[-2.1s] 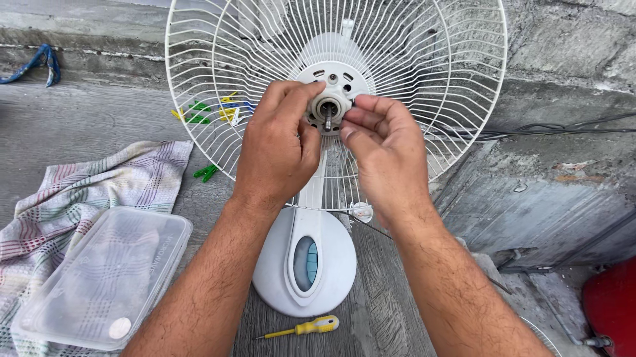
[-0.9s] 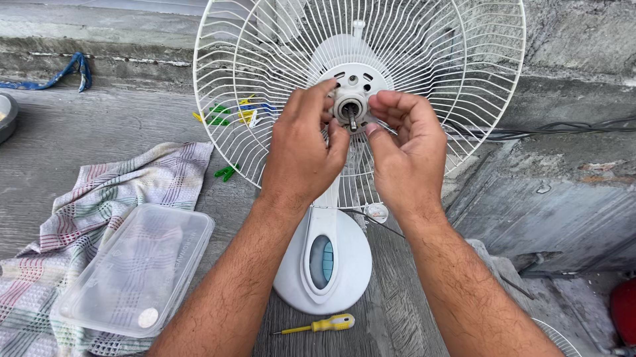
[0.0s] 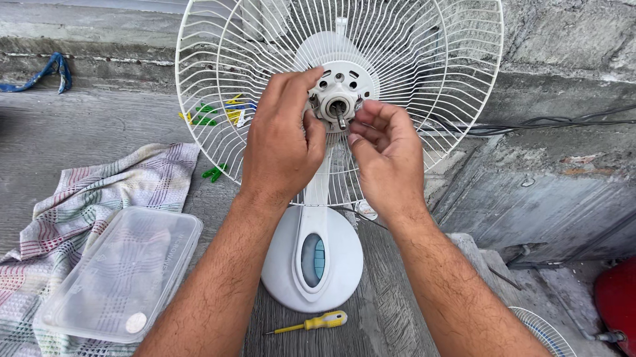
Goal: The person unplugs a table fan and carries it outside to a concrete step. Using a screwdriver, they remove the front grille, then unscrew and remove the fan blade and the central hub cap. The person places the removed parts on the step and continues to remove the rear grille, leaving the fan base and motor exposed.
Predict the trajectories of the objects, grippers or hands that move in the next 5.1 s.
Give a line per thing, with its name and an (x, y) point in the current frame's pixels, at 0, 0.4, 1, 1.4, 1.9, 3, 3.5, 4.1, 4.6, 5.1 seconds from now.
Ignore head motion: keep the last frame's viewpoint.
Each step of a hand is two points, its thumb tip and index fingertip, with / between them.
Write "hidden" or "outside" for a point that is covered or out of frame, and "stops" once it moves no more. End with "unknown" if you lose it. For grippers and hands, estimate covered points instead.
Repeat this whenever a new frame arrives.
left hand: (307, 116)/(317, 71) (308, 119)/(313, 88) (294, 118)/(308, 82) (297, 128)/(308, 93) (292, 122)/(305, 85) (324, 107)/(331, 71) (314, 123)/(340, 81) (317, 131)/(339, 87) (318, 126)/(329, 85) (318, 124)/(322, 102)
right hand: (353, 137)/(361, 106) (363, 131)/(376, 97) (356, 133)/(371, 101) (363, 130)/(376, 95) (365, 130)/(377, 97) (355, 143)/(360, 117) (355, 140)/(358, 114) (347, 146)/(349, 118) (351, 121)/(353, 99) (343, 113)/(358, 89)

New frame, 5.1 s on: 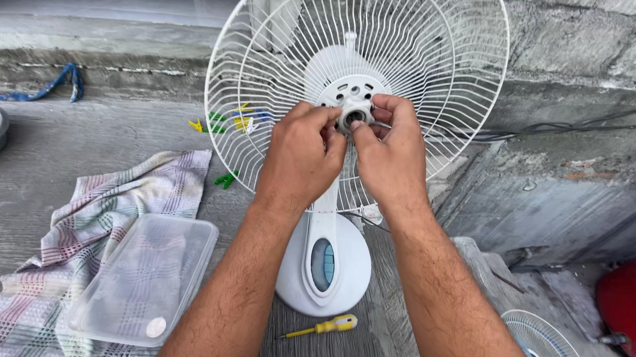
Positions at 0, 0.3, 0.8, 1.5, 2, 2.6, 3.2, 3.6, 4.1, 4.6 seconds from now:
white plastic star-shaped lock nut: (355, 118) (353, 119) (352, 118) (351, 118) (353, 119) (353, 120) (390, 156) (436, 305) outside hidden
left hand: (334, 134)/(337, 113) (336, 130)/(334, 116) (335, 130)/(338, 101) (328, 138)/(329, 109) (330, 146)/(337, 104) (341, 148)/(342, 107) (377, 178)/(379, 159) (430, 299)/(430, 275) outside/(461, 349) (402, 278)/(395, 251)
right hand: (358, 124)/(372, 100) (354, 127)/(361, 102) (356, 129)/(354, 100) (352, 129)/(351, 103) (356, 127)/(373, 103) (357, 129)/(379, 102) (383, 159)/(396, 139) (441, 292)/(444, 289) outside (433, 279)/(435, 278)

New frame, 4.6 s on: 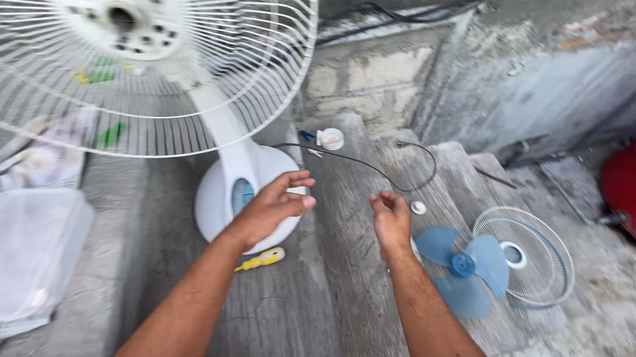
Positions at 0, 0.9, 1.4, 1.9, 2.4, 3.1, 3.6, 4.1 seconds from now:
white wire rear fan grille: (124, 25) (195, 41) (407, 116) (508, 214) (535, 241) (572, 248) (526, 253) (521, 247)
left hand: (307, 205)/(309, 176) (139, 147)/(135, 132) (294, 190)/(300, 174) (421, 253)/(423, 247) (468, 259)/(464, 264) (516, 263)/(494, 246) (530, 274)/(507, 258) (530, 273)/(507, 257)
right hand: (374, 196)/(381, 194) (271, 134)/(280, 104) (412, 212)/(416, 197) (521, 308)/(513, 299) (549, 319)/(538, 316) (565, 294)/(557, 291) (514, 298)/(507, 297) (527, 299)/(520, 302)

